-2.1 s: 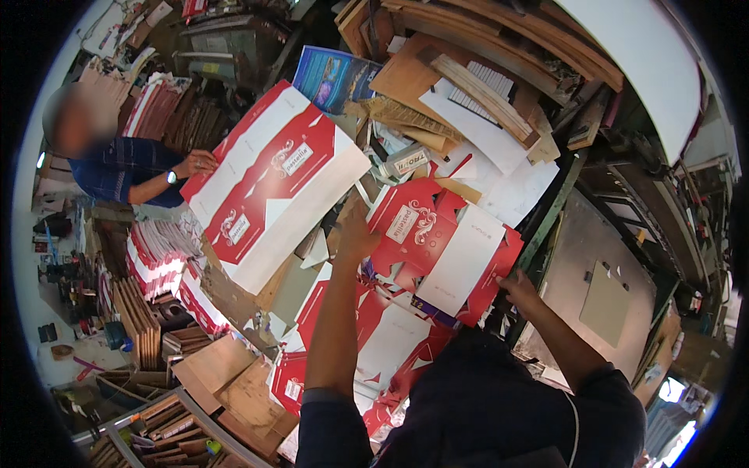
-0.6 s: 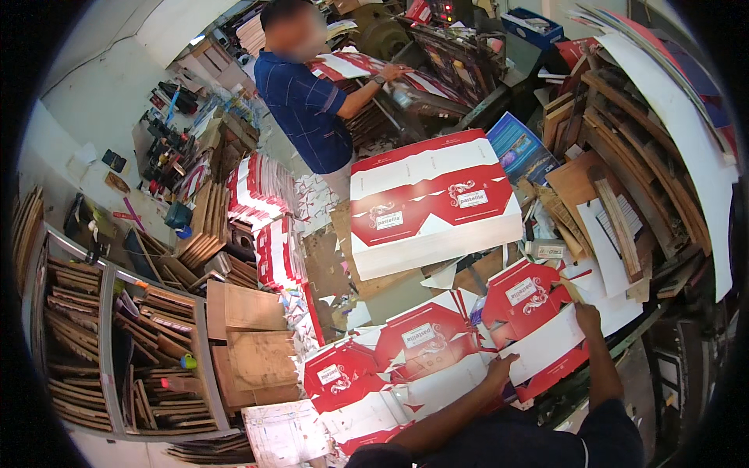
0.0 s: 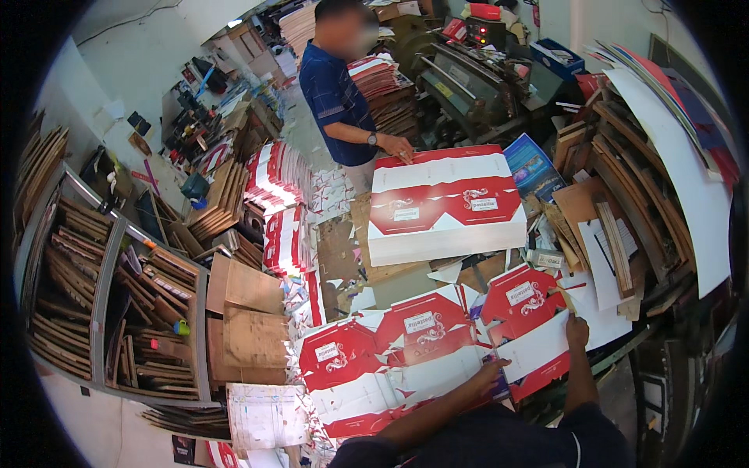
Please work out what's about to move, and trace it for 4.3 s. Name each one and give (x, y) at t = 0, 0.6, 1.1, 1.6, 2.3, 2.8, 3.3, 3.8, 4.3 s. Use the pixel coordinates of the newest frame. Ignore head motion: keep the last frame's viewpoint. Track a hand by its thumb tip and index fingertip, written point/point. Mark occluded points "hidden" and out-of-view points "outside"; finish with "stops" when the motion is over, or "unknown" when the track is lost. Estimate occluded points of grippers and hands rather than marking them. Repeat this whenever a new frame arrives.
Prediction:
left hand: (510, 360)/(507, 364) (495, 364)/(486, 354) (368, 366)/(351, 370) (369, 369)/(347, 369) (373, 368)/(351, 365) (382, 367)/(356, 365) stops
right hand: (572, 309)/(572, 324) (541, 315)/(555, 305) (512, 328)/(520, 319) (513, 332)/(522, 323) (515, 328)/(524, 318) (523, 321)/(534, 312) stops

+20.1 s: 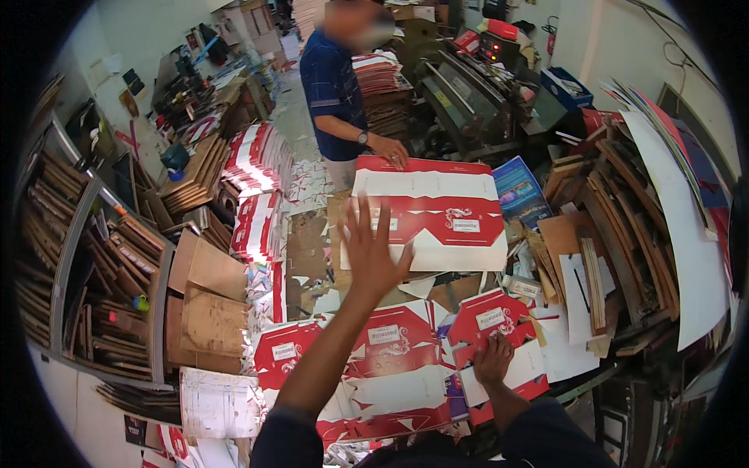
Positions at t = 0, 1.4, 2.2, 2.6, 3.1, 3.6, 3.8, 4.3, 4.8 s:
left hand: (399, 241)/(361, 202) (366, 296)/(357, 275) (323, 373)/(301, 367) (321, 374)/(300, 368) (329, 375)/(306, 368) (333, 372)/(309, 366) (334, 373)/(311, 366) (333, 375)/(309, 368) (329, 376)/(306, 369)

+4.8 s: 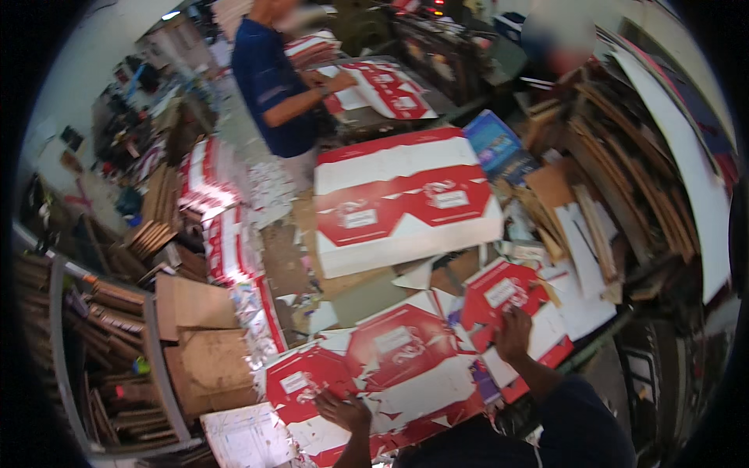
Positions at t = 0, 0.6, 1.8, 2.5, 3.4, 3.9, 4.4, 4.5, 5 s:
left hand: (347, 391)/(322, 390) (348, 395)/(321, 395) (367, 461)/(356, 464) (376, 464)/outside (403, 332)/(333, 304) unknown
right hand: (498, 330)/(507, 313) (496, 333)/(506, 318) (495, 326)/(504, 309) (493, 326)/(502, 309) (491, 327)/(500, 310) (492, 328)/(501, 311) (493, 328)/(501, 311) (489, 329)/(497, 312) (458, 284)/(467, 266)

